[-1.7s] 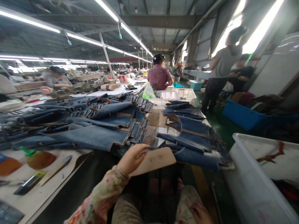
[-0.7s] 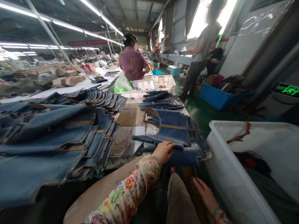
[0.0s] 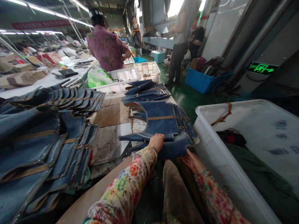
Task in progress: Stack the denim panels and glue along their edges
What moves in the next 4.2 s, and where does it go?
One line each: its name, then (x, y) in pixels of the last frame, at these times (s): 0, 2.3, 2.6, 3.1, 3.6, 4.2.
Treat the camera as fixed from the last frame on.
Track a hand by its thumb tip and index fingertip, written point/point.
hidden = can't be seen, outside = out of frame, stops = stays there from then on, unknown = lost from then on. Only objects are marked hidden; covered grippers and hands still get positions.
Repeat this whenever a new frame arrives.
stack of blue denim panels: (161, 126) (162, 121) (160, 115) (158, 118) (155, 121) (153, 125)
left hand: (164, 138)/(163, 140) (162, 140)/(163, 132) (158, 125)/(160, 121) unknown
right hand: (184, 149)/(184, 151) (167, 142)/(166, 140) (171, 142)/(168, 140) unknown

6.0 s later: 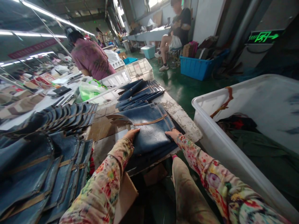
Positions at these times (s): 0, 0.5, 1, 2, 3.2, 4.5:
stack of blue denim panels: (149, 131) (148, 132) (146, 134) (144, 133) (143, 129) (142, 135)
right hand: (166, 131)/(167, 132) (162, 133)/(162, 135) (165, 131)/(165, 129) (161, 136)/(161, 133) (172, 124)/(172, 125) (171, 131)/(171, 128)

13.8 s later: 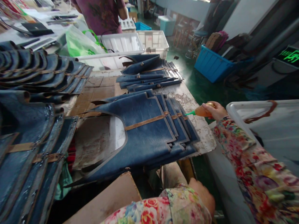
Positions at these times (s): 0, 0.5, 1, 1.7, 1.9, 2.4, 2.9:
glue bottle with green nozzle: (204, 111) (206, 114) (207, 116) (214, 126) (220, 135) (222, 140) (223, 145)
right hand: (202, 105)/(206, 104) (204, 109)/(208, 107) (206, 111)/(210, 108) (214, 122)/(217, 118) (219, 130)/(222, 126) (224, 137)/(227, 132) (224, 142)/(227, 137)

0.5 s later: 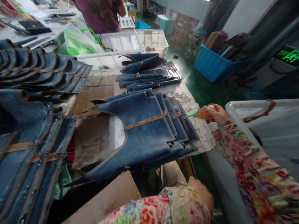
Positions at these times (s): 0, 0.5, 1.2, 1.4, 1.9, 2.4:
glue bottle with green nozzle: (205, 113) (206, 115) (213, 125) (219, 134) (221, 139) (221, 144)
right hand: (203, 108)/(207, 106) (205, 110)/(209, 107) (213, 121)/(216, 117) (218, 129)/(220, 125) (223, 136)/(226, 131) (223, 141)/(225, 136)

